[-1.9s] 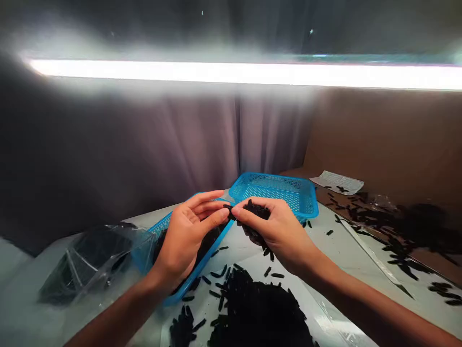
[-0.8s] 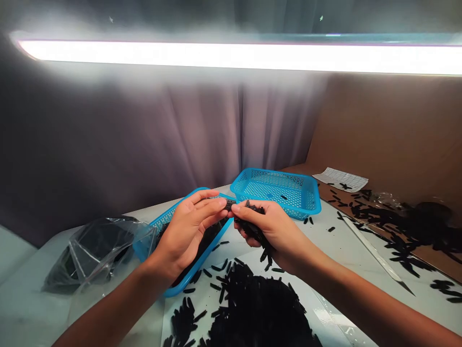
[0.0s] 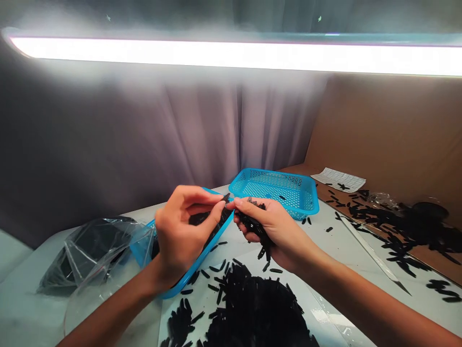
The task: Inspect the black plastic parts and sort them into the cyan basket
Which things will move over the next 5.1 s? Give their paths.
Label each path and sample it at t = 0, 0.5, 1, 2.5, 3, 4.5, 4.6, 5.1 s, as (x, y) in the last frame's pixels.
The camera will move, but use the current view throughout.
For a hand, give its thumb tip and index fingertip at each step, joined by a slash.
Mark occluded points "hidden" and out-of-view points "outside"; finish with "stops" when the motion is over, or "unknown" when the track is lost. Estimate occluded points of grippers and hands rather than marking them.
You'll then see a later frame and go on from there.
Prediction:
handful of black plastic parts: (253, 225) (267, 231) (264, 225) (256, 232) (257, 230) (257, 229) (257, 229) (254, 231)
left hand: (223, 209)/(205, 198) (224, 269)/(232, 272) (230, 237)/(212, 216) (219, 206)/(214, 238) (215, 207)/(210, 241) (220, 204)/(213, 245) (222, 204)/(214, 243) (219, 205)/(219, 239)
right hand: (232, 198)/(233, 212) (236, 214)/(248, 231) (234, 208)/(247, 222) (227, 204)/(236, 223) (228, 208)/(238, 221) (229, 204)/(230, 218) (230, 204)/(232, 219) (228, 207)/(235, 222)

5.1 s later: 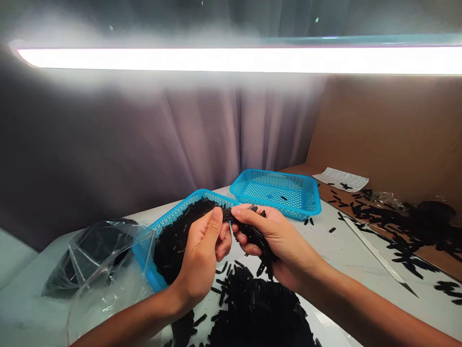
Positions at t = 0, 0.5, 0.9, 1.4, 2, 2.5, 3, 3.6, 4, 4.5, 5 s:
handful of black plastic parts: (254, 232) (254, 227) (253, 234) (256, 237) (253, 240) (239, 222) (227, 212) (230, 215) (229, 210) stops
left hand: (219, 206)/(220, 241) (194, 199)/(180, 213) (239, 229)/(241, 219) (241, 234)/(254, 222) (241, 245)/(243, 247) (233, 217)/(231, 225) (227, 205)/(226, 216) (232, 213)/(236, 217) (227, 212)/(230, 205) (229, 212)/(230, 204) (225, 204)/(225, 200)
right hand: (228, 209)/(236, 224) (231, 201)/(228, 209) (229, 201)/(232, 221) (233, 196)/(238, 220) (225, 214)/(235, 232) (233, 194)/(228, 227) (221, 209)/(232, 233) (223, 215)/(242, 238) (233, 200)/(245, 227) (232, 209)/(236, 218) (231, 210)/(232, 212)

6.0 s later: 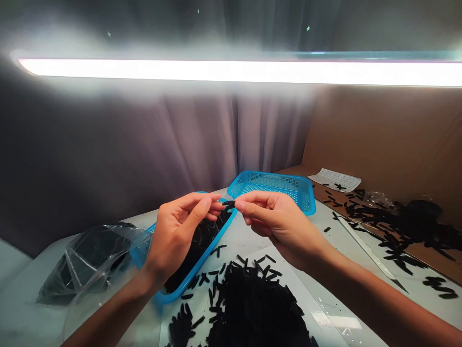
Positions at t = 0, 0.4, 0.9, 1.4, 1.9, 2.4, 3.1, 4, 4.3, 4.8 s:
handful of black plastic parts: (229, 205) (227, 206) (226, 211) (227, 209) (266, 229) (252, 242) (252, 240) (226, 210) stops
left hand: (213, 197)/(225, 196) (223, 203)/(230, 210) (224, 209)/(221, 208) (224, 205)/(224, 208) (205, 199)/(203, 193) (241, 239)/(247, 236) (229, 225)/(235, 223) (232, 215)/(232, 212) (229, 213)/(224, 209) (231, 218)/(227, 202)
right hand: (233, 202)/(237, 215) (233, 207)/(232, 209) (228, 214)/(229, 207) (229, 209)/(237, 220) (242, 199)/(243, 204) (239, 205)/(232, 213) (234, 212)/(228, 212) (225, 210)/(227, 214) (230, 207)/(233, 215) (231, 203)/(234, 216)

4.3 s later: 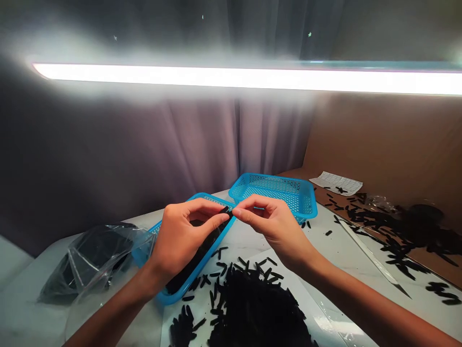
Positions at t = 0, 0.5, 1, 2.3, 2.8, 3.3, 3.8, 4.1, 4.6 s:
left hand: (231, 215)/(226, 211) (233, 220)/(229, 204) (237, 223)/(233, 207) (232, 216)/(230, 195) (229, 213)/(227, 201) (227, 215)/(227, 214) (227, 214)/(227, 208) (227, 215)/(227, 210) (223, 217)/(222, 214)
right hand: (232, 209)/(235, 218) (233, 206)/(236, 218) (232, 206)/(233, 219) (234, 203)/(240, 216) (235, 202)/(241, 220) (239, 199)/(236, 211) (233, 207)/(234, 218) (234, 206)/(236, 219) (237, 202)/(236, 211)

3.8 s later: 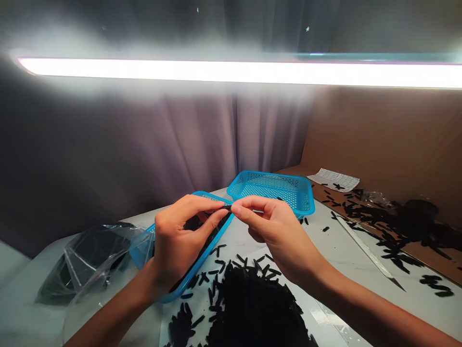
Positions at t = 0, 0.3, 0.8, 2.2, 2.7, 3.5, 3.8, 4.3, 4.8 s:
handful of black plastic parts: (227, 208) (227, 208) (226, 209) (226, 203) (264, 240) (249, 245) (235, 215) (227, 207) (229, 209)
left hand: (224, 212)/(224, 205) (224, 213)/(224, 208) (220, 214)/(219, 212) (212, 201)/(214, 205) (252, 251)/(270, 248) (242, 237)/(251, 236) (228, 214)/(236, 212) (225, 205)/(226, 210) (230, 210)/(232, 222)
right hand: (230, 205)/(231, 216) (231, 203)/(233, 216) (234, 200)/(233, 209) (239, 196)/(254, 208) (245, 198)/(239, 208) (242, 202)/(232, 210) (232, 206)/(228, 209) (231, 208)/(231, 204) (233, 204)/(230, 203)

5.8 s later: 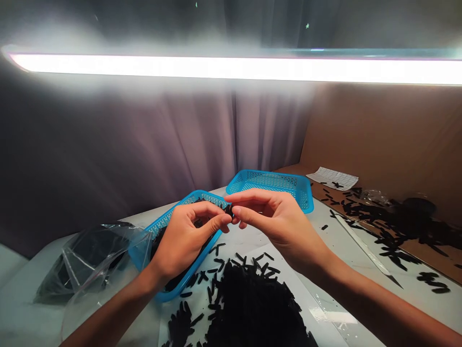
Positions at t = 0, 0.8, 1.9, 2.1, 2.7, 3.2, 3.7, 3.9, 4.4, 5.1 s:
handful of black plastic parts: (230, 210) (229, 208) (228, 211) (228, 211) (229, 200) (229, 207) hidden hidden hidden hidden
left hand: (233, 216)/(229, 226) (223, 209)/(224, 208) (218, 208)/(223, 210) (219, 206)/(223, 214) (213, 198)/(217, 205) (219, 205)/(225, 210) (193, 214)/(191, 214) (193, 230)/(194, 231) (194, 341)/(190, 291) (211, 341)/(201, 283)
right hand: (229, 209)/(225, 202) (232, 204)/(230, 199) (234, 212)/(225, 206) (233, 212)/(226, 208) (238, 203)/(241, 191) (234, 207)/(231, 202) (229, 235)/(225, 228) (239, 254)/(231, 252) (210, 272)/(206, 269) (214, 287)/(213, 289)

